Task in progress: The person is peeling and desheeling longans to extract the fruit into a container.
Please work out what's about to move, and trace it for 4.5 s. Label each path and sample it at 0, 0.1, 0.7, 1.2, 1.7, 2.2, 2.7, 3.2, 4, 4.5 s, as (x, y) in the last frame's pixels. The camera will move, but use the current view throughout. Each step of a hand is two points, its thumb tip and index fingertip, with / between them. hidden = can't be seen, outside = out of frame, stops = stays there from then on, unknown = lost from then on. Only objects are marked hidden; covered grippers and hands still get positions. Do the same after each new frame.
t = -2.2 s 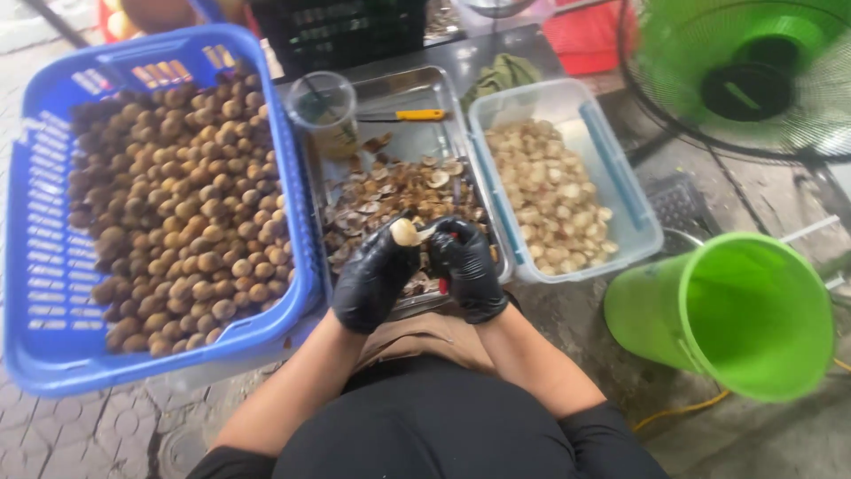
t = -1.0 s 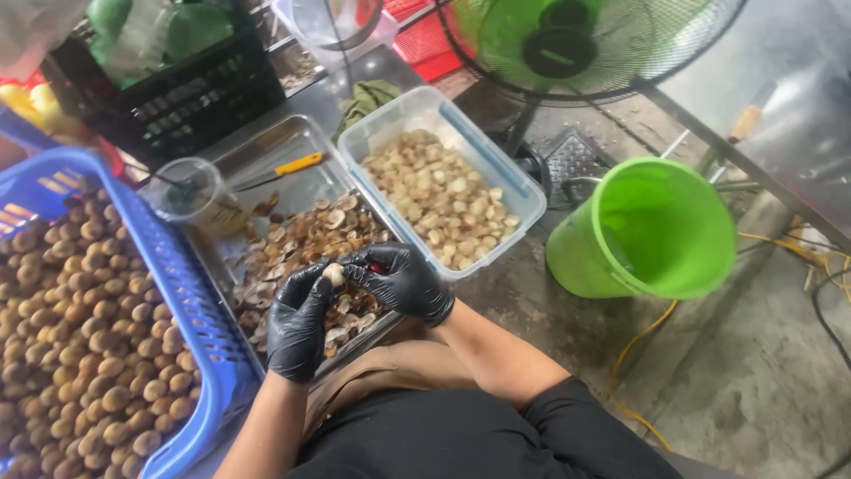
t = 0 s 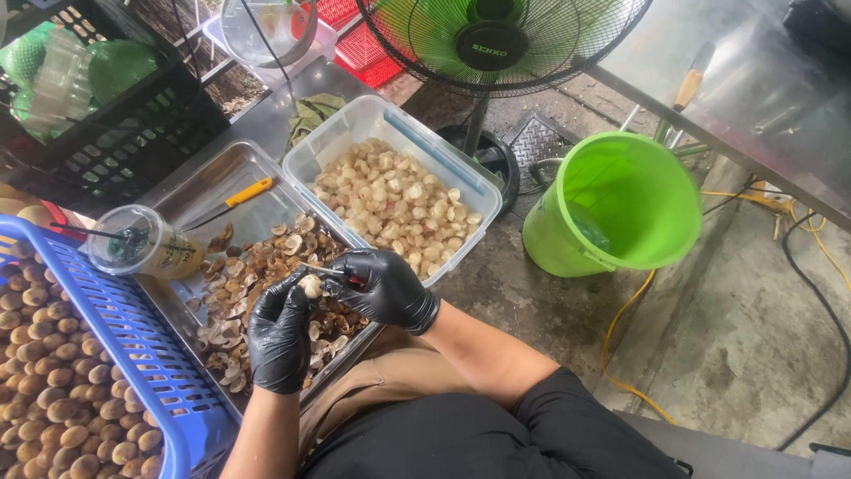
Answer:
small red-handled knife: (338, 274) (338, 275) (308, 290) (351, 261) (342, 260) (333, 291) hidden hidden hidden hidden
longan fruit: (310, 286) (308, 288) (307, 289) (305, 291) (287, 301) (280, 274) (348, 229) hidden hidden hidden
left hand: (303, 291)/(301, 274) (302, 290)/(300, 275) (286, 289)/(313, 267) (295, 294)/(303, 272) (296, 309)/(284, 286) (284, 286)/(273, 257) (354, 242)/(341, 214) (355, 209)/(329, 180) outside (121, 315)/(112, 296)
right hand: (329, 289)/(326, 272) (326, 288)/(322, 270) (306, 313)/(303, 288) (332, 267)/(331, 266) (328, 265)/(324, 259) (322, 280)/(298, 258) (371, 254)/(356, 215) (415, 211)/(404, 192) (378, 249)/(360, 200) (369, 275)/(365, 243)

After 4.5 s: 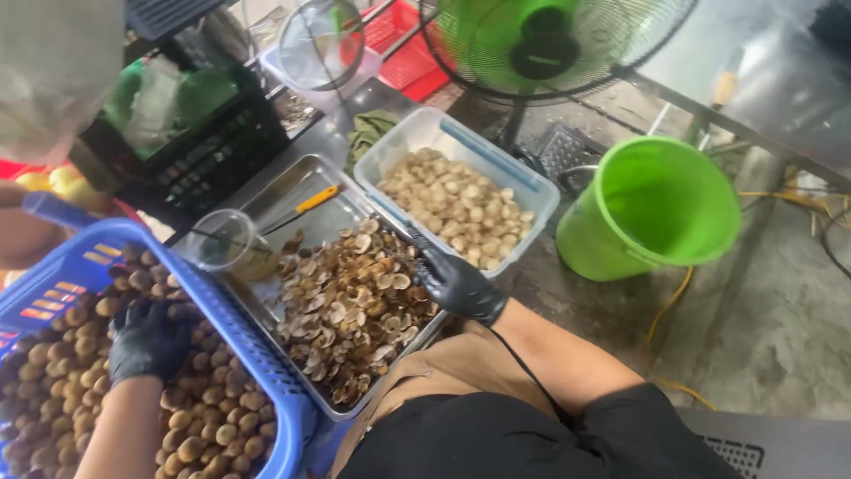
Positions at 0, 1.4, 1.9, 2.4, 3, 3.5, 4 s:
small red-handled knife: hidden hidden (389, 308) (382, 317) (408, 327) (427, 333) hidden
longan fruit: hidden (322, 290) (367, 296) (363, 309) (346, 303) (354, 312) (356, 311)
left hand: (186, 322)/(177, 305) (326, 301)/(309, 264) (369, 313)/(356, 283) (372, 319)/(358, 297) (336, 318)/(325, 288) (357, 319)/(351, 295) (362, 326)/(326, 289)
right hand: (425, 275)/(421, 244) (419, 288)/(403, 261) (409, 321)/(385, 290) (395, 320)/(372, 302) (404, 289)/(386, 269) (405, 323)/(375, 305) (402, 327)/(374, 308)

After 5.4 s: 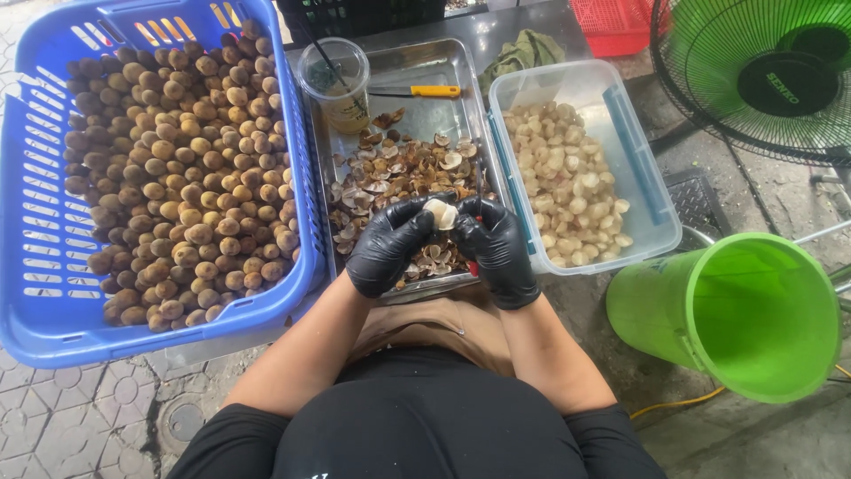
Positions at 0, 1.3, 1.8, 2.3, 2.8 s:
small red-handled knife: (472, 263) (488, 230) (483, 230) (491, 224) (489, 231)
left hand: (431, 218)/(445, 199) (438, 236)/(433, 183) (437, 237)/(442, 201) (434, 222)/(445, 200) (446, 227)/(455, 207)
right hand: (457, 219)/(454, 216) (462, 225)/(461, 208) (459, 229)/(457, 219) (473, 219)/(471, 216) (470, 220)/(470, 218)

